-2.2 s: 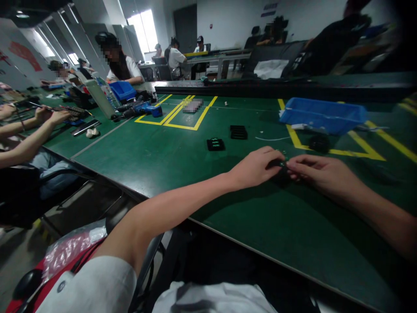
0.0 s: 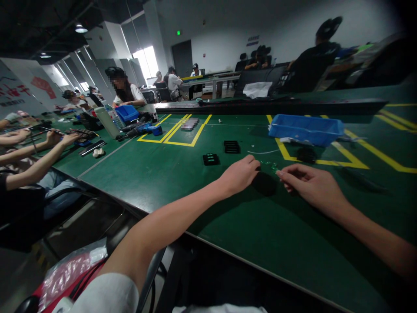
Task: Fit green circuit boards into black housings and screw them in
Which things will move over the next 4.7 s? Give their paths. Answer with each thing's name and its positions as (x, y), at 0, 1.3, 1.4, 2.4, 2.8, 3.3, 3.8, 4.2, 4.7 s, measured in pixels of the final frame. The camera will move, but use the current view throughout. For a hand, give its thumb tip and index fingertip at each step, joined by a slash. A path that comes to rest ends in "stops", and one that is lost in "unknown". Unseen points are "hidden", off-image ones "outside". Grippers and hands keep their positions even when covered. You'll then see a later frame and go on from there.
black plastic housing: (257, 169) (269, 177) stops
left hand: (260, 172)/(264, 171) (268, 178)/(275, 177) (269, 179)/(275, 176) (272, 179)/(274, 173) stops

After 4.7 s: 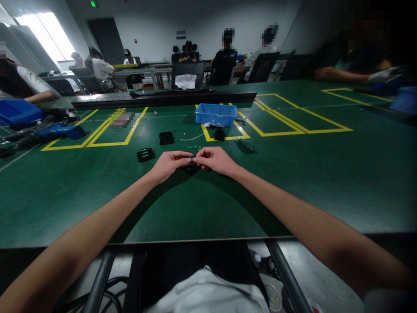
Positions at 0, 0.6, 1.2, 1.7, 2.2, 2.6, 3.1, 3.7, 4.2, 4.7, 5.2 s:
black plastic housing: (192, 161) (192, 161) (191, 160) (193, 159) (193, 159) (193, 162) (193, 163) (194, 167) (194, 167) (193, 163) (198, 149)
small green circuit board: (193, 159) (192, 160) (192, 159) (193, 157) (193, 158) (193, 160) (193, 162) (194, 166) (194, 166) (193, 163) (198, 148)
left hand: (191, 161)/(193, 155) (191, 161)/(194, 156) (191, 160)/(193, 155) (191, 160)/(193, 154) (191, 160)/(193, 154) (191, 161)/(192, 158) (191, 163)/(191, 161) (192, 167)/(192, 164) (192, 167)/(192, 163) (192, 162)/(191, 160) (195, 147)/(194, 147)
right hand: (193, 161)/(196, 161) (193, 161)/(197, 162) (194, 159)/(196, 160) (193, 158)/(196, 160) (194, 159)/(196, 160) (195, 161)/(195, 162) (196, 165)/(193, 165) (198, 168)/(195, 168) (197, 168)/(195, 166) (197, 163)/(194, 165) (199, 147)/(196, 150)

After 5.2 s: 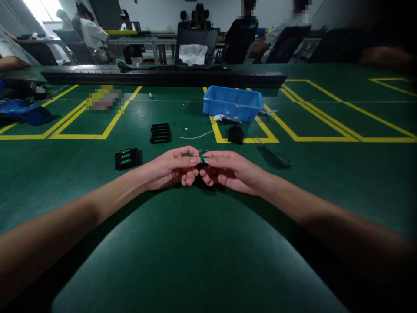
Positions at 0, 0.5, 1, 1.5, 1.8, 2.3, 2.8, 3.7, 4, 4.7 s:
black plastic housing: (203, 162) (200, 164) (200, 164) (199, 164) (199, 164) (200, 165) (199, 165) (200, 168) (200, 169) (200, 172)
small green circuit board: (203, 160) (201, 168) (201, 168) (200, 169) (200, 169) (200, 169) (201, 170) (201, 173) (201, 174) (201, 177)
left hand: (199, 158)/(197, 156) (199, 167)/(195, 166) (199, 167)/(194, 168) (199, 168)/(194, 168) (199, 169)/(194, 169) (199, 170)/(194, 170) (198, 169)/(194, 168) (200, 173)/(195, 171) (199, 176)/(194, 172) (199, 179)/(193, 175)
right hand: (205, 160)/(200, 162) (203, 171)/(196, 168) (204, 169)/(198, 167) (204, 170)/(197, 167) (205, 169)/(197, 167) (205, 169)/(196, 168) (203, 172)/(197, 170) (205, 176)/(200, 173) (205, 178)/(202, 174) (205, 181)/(203, 177)

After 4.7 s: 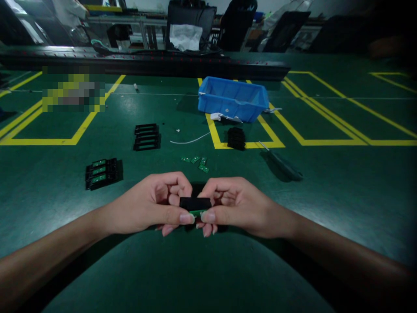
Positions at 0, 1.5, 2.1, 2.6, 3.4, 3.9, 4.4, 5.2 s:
small green circuit board: (197, 214) (196, 210) (196, 219) (196, 216) (197, 210) (196, 207) stops
left hand: (194, 218)/(186, 206) (190, 212)/(197, 207) (190, 224)/(197, 215) (190, 219)/(196, 211) (191, 208)/(196, 205) (193, 205)/(195, 204) (192, 208)/(193, 200) (193, 200)/(194, 199)
right hand: (203, 224)/(200, 212) (203, 224)/(203, 210) (205, 233)/(201, 214) (204, 229)/(201, 210) (202, 222)/(200, 209) (202, 216)/(200, 207) (200, 218)/(200, 208) (200, 214)/(199, 206)

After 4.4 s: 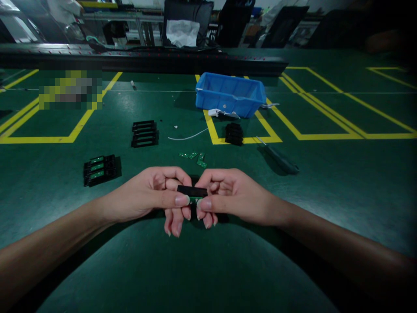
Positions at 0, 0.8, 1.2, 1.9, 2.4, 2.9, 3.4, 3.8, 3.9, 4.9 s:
left hand: (190, 200)/(191, 193) (191, 192)/(192, 192) (191, 192)/(192, 191) (191, 190)/(193, 189) (191, 196)/(194, 192) (193, 199)/(190, 194) (191, 200)/(185, 197) (190, 199)/(184, 194) (191, 199)/(183, 193) (184, 194)/(189, 193)

